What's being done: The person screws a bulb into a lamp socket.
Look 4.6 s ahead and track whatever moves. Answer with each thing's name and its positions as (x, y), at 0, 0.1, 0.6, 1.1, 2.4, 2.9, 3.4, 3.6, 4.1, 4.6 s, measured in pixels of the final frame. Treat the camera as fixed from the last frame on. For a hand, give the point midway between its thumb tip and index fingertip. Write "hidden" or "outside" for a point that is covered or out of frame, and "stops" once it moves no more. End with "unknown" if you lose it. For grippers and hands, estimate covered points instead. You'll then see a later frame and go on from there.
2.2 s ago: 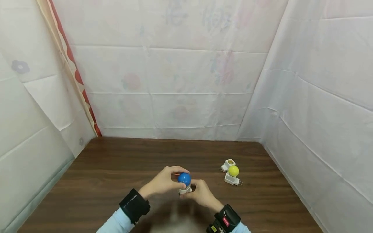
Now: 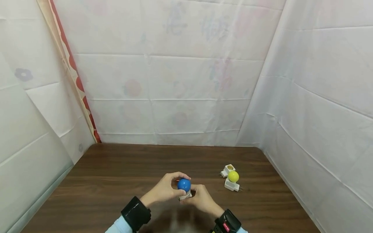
right hand: (174, 198) (174, 198) (173, 198) (175, 196) (174, 199) (175, 197) (174, 197) (174, 199) (174, 206) (173, 203)

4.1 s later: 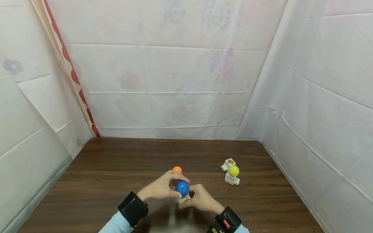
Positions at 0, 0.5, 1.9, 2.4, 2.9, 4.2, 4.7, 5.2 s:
blue light bulb: (182, 188) (182, 186) (185, 174) (185, 178) (185, 176) (189, 180) (194, 181) (219, 180)
white plug-in lamp socket: (184, 199) (184, 196) (186, 185) (186, 188) (187, 187) (193, 188) (196, 189) (220, 187)
left hand: (181, 190) (182, 188) (185, 176) (184, 179) (185, 177) (189, 181) (185, 181) (175, 189)
right hand: (174, 202) (173, 199) (176, 187) (176, 189) (177, 189) (182, 187) (186, 188) (211, 186)

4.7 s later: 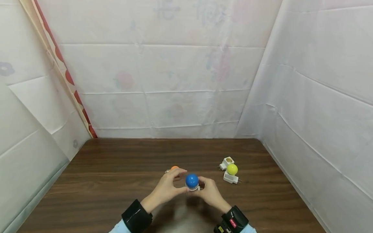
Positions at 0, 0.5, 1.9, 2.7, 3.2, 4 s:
blue light bulb: (192, 181) (217, 179) (236, 175) stops
white plug-in lamp socket: (194, 189) (218, 187) (234, 183) stops
left hand: (183, 182) (173, 189) (171, 194) (171, 195) (172, 196) (169, 196)
right hand: (184, 188) (210, 186) (229, 182) (230, 179) (231, 166) (222, 151)

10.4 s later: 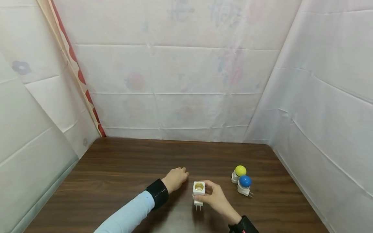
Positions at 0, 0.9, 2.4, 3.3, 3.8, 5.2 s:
white plug-in lamp socket: (199, 192) (197, 190) (194, 197) stops
orange light bulb: hidden (183, 154) (194, 182) (194, 184) (195, 188) (194, 188)
left hand: (178, 181) (181, 155) (192, 183) (193, 183) (192, 188) (191, 188)

